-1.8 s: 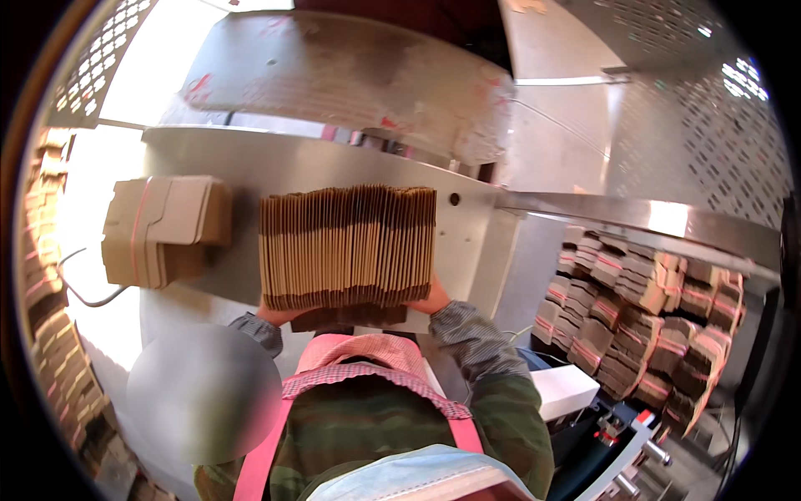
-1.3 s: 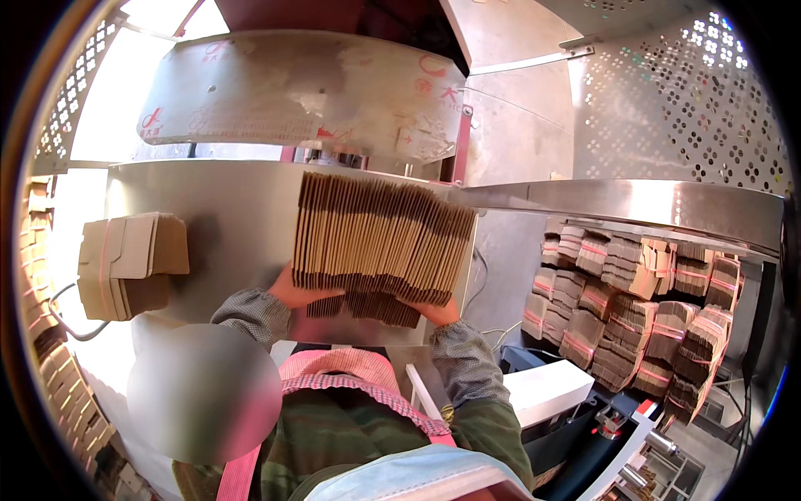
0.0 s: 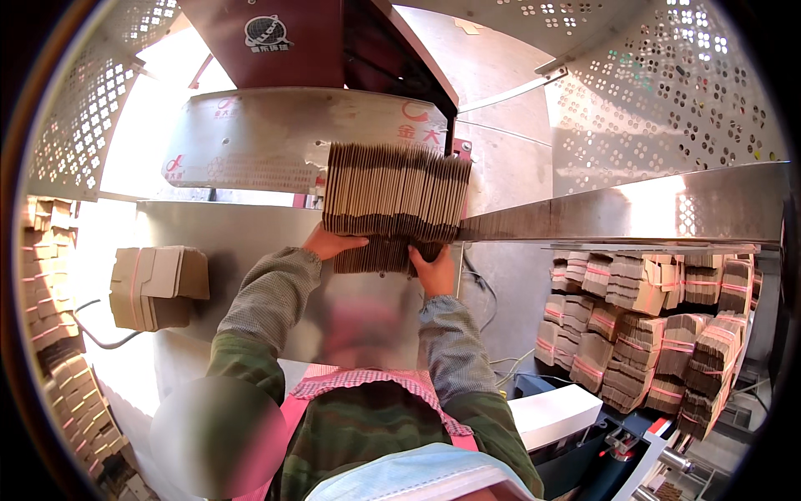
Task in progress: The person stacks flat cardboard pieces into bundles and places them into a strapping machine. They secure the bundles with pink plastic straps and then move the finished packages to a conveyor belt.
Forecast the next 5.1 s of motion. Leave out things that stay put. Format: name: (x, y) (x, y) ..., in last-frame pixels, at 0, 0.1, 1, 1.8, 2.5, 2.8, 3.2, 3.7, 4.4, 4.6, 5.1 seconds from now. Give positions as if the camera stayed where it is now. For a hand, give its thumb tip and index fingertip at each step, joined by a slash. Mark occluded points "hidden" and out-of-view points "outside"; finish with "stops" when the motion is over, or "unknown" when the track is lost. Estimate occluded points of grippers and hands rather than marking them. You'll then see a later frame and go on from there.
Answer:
bundle of flat cardboard pieces: (394, 200) (394, 201) (389, 204) (396, 202) (400, 204) (401, 202) (402, 203) (399, 200) (317, 318) (320, 317) (300, 337)
left hand: (363, 243)/(359, 227) (363, 242)/(360, 228) (358, 246)/(353, 228) (363, 246)/(360, 223) (367, 249)/(359, 222) (370, 246)/(359, 220) (374, 247)/(365, 221) (371, 244)/(365, 219) (268, 301)/(294, 308) (285, 324)/(281, 297) (244, 301)/(255, 276)
right hand: (412, 248)/(433, 246) (412, 248)/(433, 245) (410, 254)/(432, 251) (413, 253)/(432, 248) (415, 259)/(435, 248) (415, 255)/(433, 242) (417, 256)/(438, 240) (413, 251)/(434, 241) (379, 347)/(395, 337) (385, 336)/(406, 315) (329, 327)/(343, 284)

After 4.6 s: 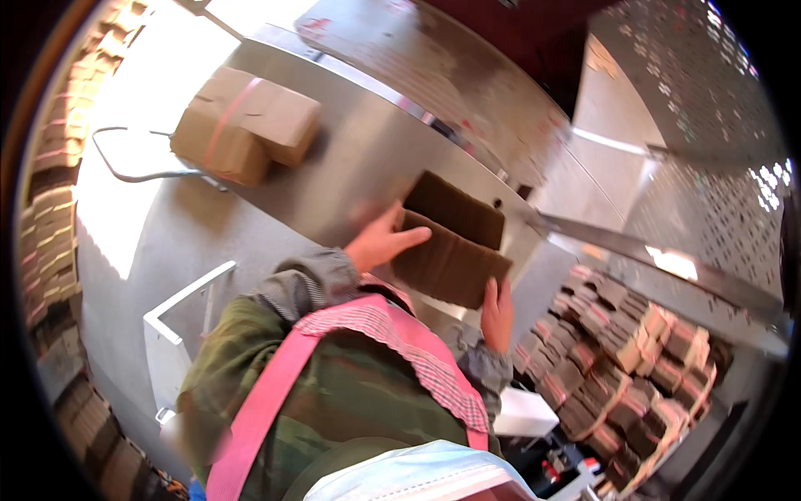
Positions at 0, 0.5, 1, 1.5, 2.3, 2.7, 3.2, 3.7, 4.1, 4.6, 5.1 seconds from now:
bundle of flat cardboard pieces: (452, 240) (462, 252) (465, 254) (391, 224) (376, 208) (363, 166) (502, 176) (537, 189) (537, 189) (537, 189) (528, 180)
bundle of flat cardboard pieces: (244, 125) (244, 125) (244, 125) (244, 125) (257, 155) (271, 126) (427, 108) (454, 115) stops
left hand: (427, 232)/(409, 204) (401, 191)/(398, 171) (379, 210)/(378, 200) (316, 190)/(308, 182) (209, 164)/(217, 136) (228, 125)/(236, 114) (397, 92)/(393, 83) (431, 90)/(424, 90) (438, 101)/(430, 100) (447, 102)/(423, 110) (449, 108)/(432, 108)
right hand: (493, 282)/(504, 273) (498, 255)/(536, 229) (554, 271)/(580, 248) (467, 239)/(492, 223) (427, 244)/(425, 239) (398, 195)/(411, 194) (523, 208)/(533, 229) (542, 229)/(557, 244) (548, 260)/(572, 264) (490, 92)/(503, 96) (517, 126)/(535, 108)

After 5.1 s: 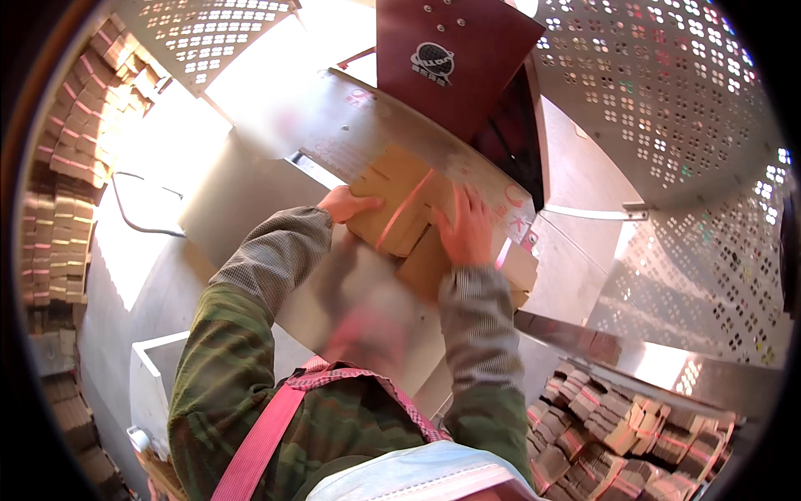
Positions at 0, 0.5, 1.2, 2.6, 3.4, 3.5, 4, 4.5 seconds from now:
bundle of flat cardboard pieces: (463, 266) (477, 271) (474, 269) (472, 270) (473, 269) (478, 262) (366, 228) (217, 156)
bundle of flat cardboard pieces: (398, 200) (407, 202) (404, 199) (398, 204) (401, 202) (404, 202) (287, 229) (186, 210)
left hand: (379, 200)/(372, 200) (381, 204)/(377, 199) (379, 204)/(371, 202) (358, 201)/(354, 201) (376, 207)/(378, 201) (378, 212)/(380, 200) (247, 266)/(240, 252) (175, 239)/(180, 241)
right hand: (439, 211)/(457, 189) (458, 285)/(468, 271) (456, 286)/(466, 269) (449, 289)/(461, 273) (500, 318)/(497, 317) (502, 311)/(499, 314) (409, 244)/(422, 245) (254, 137)/(275, 120)

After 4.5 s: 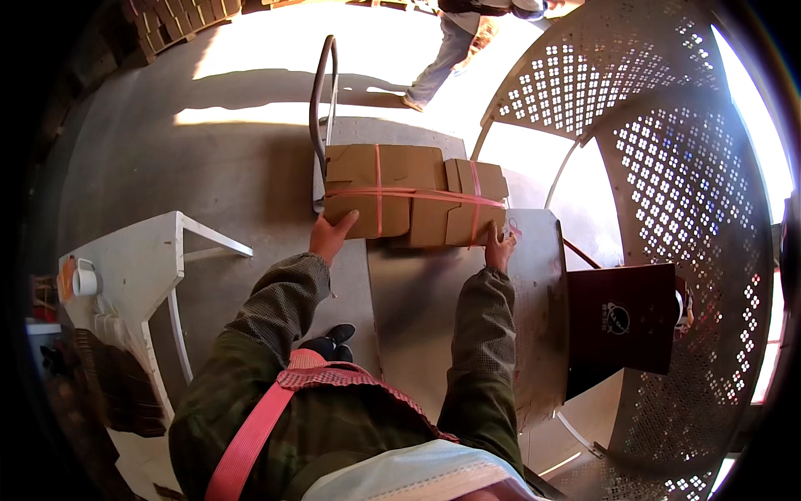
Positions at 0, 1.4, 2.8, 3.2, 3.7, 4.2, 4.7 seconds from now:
stack of unstrapped flat cardboard pieces: hidden (118, 376) (152, 437) (150, 433) (124, 436) (133, 412) (133, 418)
left hand: (357, 215)/(347, 210) (138, 429)/(138, 423) (156, 475)/(165, 460) (145, 465)/(156, 453) (135, 469)/(138, 460) (167, 447)/(155, 446) (167, 450)/(157, 447)
right hand: (495, 225)/(514, 229) (88, 288)/(95, 301) (110, 386)/(128, 388) (121, 398)/(129, 386) (116, 405)/(109, 395) (136, 391)/(127, 381) (129, 394)/(112, 377)

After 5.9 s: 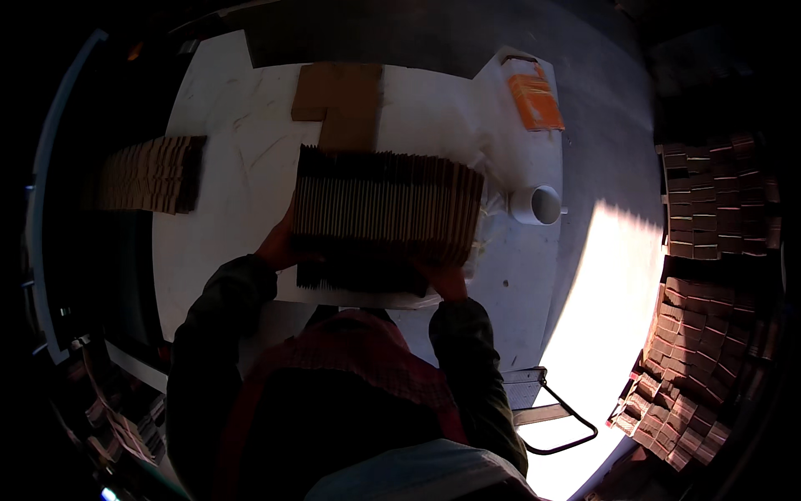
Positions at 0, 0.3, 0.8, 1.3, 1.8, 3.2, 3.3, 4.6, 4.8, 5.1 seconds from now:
stack of unstrapped flat cardboard pieces: (386, 215) (366, 212) (358, 212) (202, 294) (271, 479) (313, 488) (309, 497) (300, 486) (324, 498) (335, 496)
left hand: (319, 259)/(313, 200) (315, 257)/(313, 217) (308, 275)/(302, 229) (223, 372)/(193, 357) (308, 485)/(304, 488) outside outside (321, 493)/(332, 500) outside outside
right hand: (413, 259)/(426, 241) (404, 258)/(418, 232) (407, 263)/(403, 240) (279, 275)/(256, 242) (262, 454)/(255, 453) unknown

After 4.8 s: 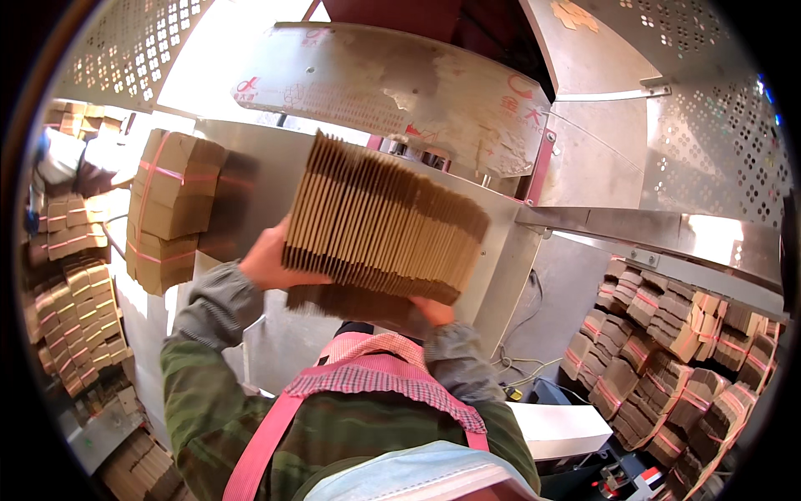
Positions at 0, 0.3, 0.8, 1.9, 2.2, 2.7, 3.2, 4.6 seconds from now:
stack of unstrapped flat cardboard pieces: (382, 228) (356, 238) (370, 259) (342, 243) (334, 253) (318, 233) (332, 243) (392, 269)
left hand: (328, 278)/(320, 204) (328, 285)/(343, 213) (356, 316)/(366, 247) (527, 221)/(512, 208) (546, 213)/(538, 205) (469, 115)/(468, 100) (504, 129)/(495, 120) (379, 137)/(384, 116)
right hand: (405, 296)/(410, 282) (352, 300)/(348, 292) (391, 260)/(456, 221) (399, 308)/(407, 283) (396, 318)/(398, 289) (397, 292)/(425, 235) (407, 296)/(425, 253) (396, 278)/(413, 252)

